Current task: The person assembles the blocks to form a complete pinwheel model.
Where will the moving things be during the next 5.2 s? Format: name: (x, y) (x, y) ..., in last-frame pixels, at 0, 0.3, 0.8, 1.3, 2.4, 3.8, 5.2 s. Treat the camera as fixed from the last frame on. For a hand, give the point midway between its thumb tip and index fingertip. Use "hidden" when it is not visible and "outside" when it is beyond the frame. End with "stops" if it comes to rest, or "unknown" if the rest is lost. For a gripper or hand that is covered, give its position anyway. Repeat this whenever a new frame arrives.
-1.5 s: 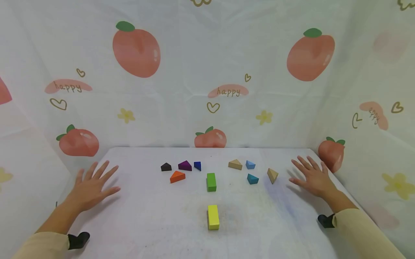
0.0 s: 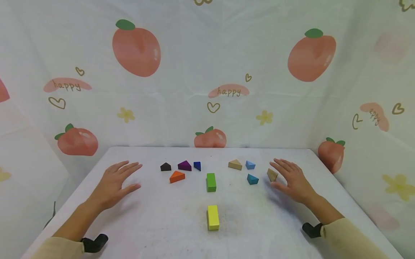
left hand: (138, 177) (143, 176) (149, 174) (156, 173) (177, 174) (202, 177) (209, 182)
right hand: (270, 175) (265, 177) (257, 179) (251, 183) (236, 191) (217, 204) (211, 218)

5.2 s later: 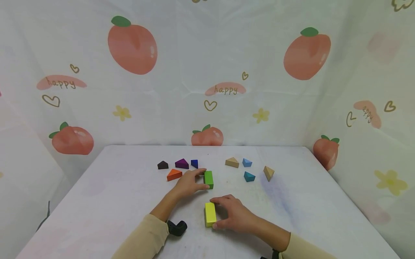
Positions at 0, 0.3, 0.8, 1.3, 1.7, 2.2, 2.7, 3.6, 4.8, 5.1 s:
yellow rectangular block: (210, 214) (210, 214) (212, 207) (216, 201) (215, 203) (215, 206) stops
left hand: (206, 179) (206, 180) (206, 181) (206, 182) (207, 186) (208, 189) (207, 187) (209, 187) (214, 198) (214, 198)
right hand: (208, 215) (208, 215) (210, 209) (214, 203) stops

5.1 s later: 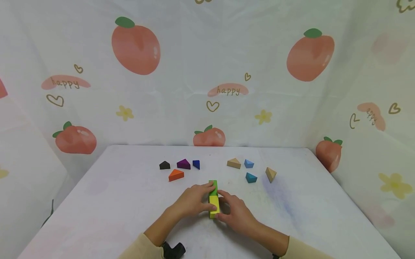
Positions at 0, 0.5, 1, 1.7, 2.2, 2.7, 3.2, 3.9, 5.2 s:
teal triangular block: (251, 178) (251, 178) (251, 178) (251, 178) (251, 178) (251, 178) (249, 178) (243, 174) (217, 173)
right hand: (214, 205) (214, 204) (216, 200) (229, 182) (238, 170) (246, 173) (249, 178) (241, 174) (214, 173)

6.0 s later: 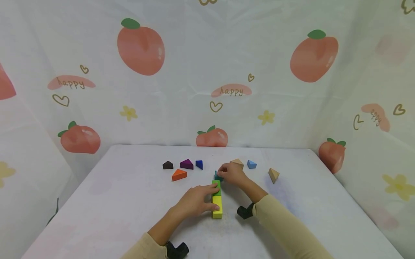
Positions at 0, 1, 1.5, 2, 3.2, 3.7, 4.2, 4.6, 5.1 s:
right hand: (215, 175) (213, 180) (213, 180) (214, 181) (230, 163) (234, 161) (234, 163) (232, 164) (230, 166)

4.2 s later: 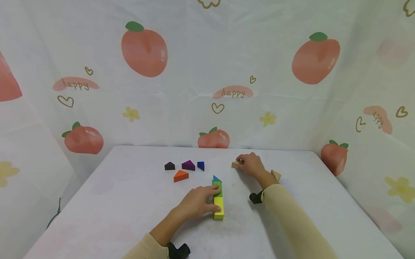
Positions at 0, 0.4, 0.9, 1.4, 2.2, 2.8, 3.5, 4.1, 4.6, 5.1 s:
natural wood triangular block: (237, 165) (235, 166) (232, 168) (231, 169) (232, 172) (230, 176) (225, 177) (221, 177) stops
right hand: (236, 165) (234, 165) (232, 168) (230, 166) (231, 169) (231, 174) (225, 176) (221, 177) stops

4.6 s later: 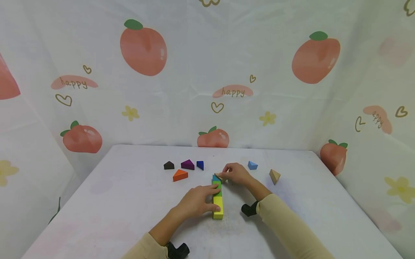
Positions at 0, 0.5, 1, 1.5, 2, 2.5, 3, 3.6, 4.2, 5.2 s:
light blue triangular block: (252, 165) (252, 165) (252, 165) (252, 165) (252, 165) (252, 165) (250, 164) (241, 163) (228, 164) (218, 171)
right hand: (219, 177) (218, 178) (218, 175) (228, 164) (239, 159) (247, 165) (247, 165) (238, 164) (225, 164) (216, 167)

